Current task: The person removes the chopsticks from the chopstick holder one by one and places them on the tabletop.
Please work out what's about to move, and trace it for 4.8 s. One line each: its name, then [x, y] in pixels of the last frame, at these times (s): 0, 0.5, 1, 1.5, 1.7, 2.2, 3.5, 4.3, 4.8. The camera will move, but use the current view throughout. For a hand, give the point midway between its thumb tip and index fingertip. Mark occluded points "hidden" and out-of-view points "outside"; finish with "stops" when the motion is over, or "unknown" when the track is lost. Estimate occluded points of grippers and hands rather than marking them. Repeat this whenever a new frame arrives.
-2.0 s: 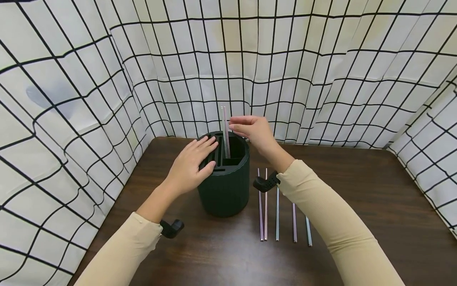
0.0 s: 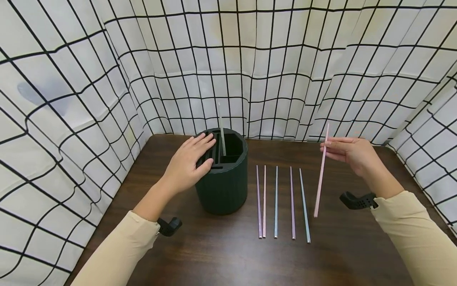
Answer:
pink chopstick: [322, 169] [320, 187] [316, 202] stops
pale green chopstick: [222, 130] [222, 130] [222, 130] [222, 130] [222, 130] [222, 130] [222, 130] [235, 120] [273, 98]
right hand: [315, 141] [311, 160] [300, 177] [301, 178] [300, 177] [290, 161] [215, 120] [226, 108] [274, 77]

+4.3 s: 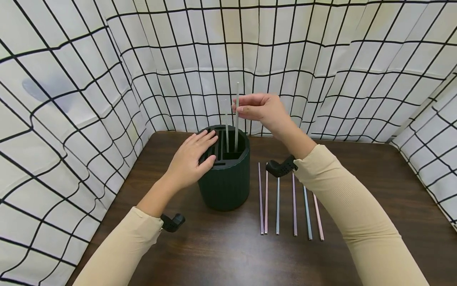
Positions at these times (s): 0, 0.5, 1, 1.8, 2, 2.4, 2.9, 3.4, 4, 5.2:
pale green chopstick: [237, 118] [275, 95] [320, 137] [338, 189] [333, 192] [328, 199] stops
pale green chopstick: [227, 130] [227, 130] [227, 130] [227, 130] [227, 130] [227, 130] [227, 130] [227, 130] [227, 130] [238, 127]
right hand: [227, 106] [276, 74] [323, 107] [327, 162] [322, 166] [314, 173] [311, 175] [312, 167] [282, 144] [229, 122]

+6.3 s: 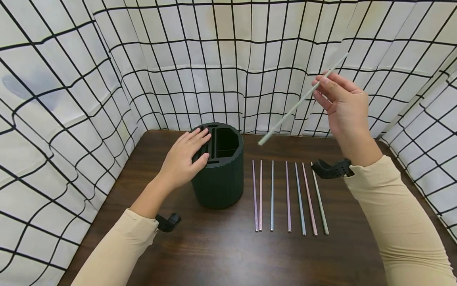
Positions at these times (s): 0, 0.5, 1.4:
pale green chopstick: [303, 98] [328, 154] hidden
right hand: [309, 78] [320, 125] unknown

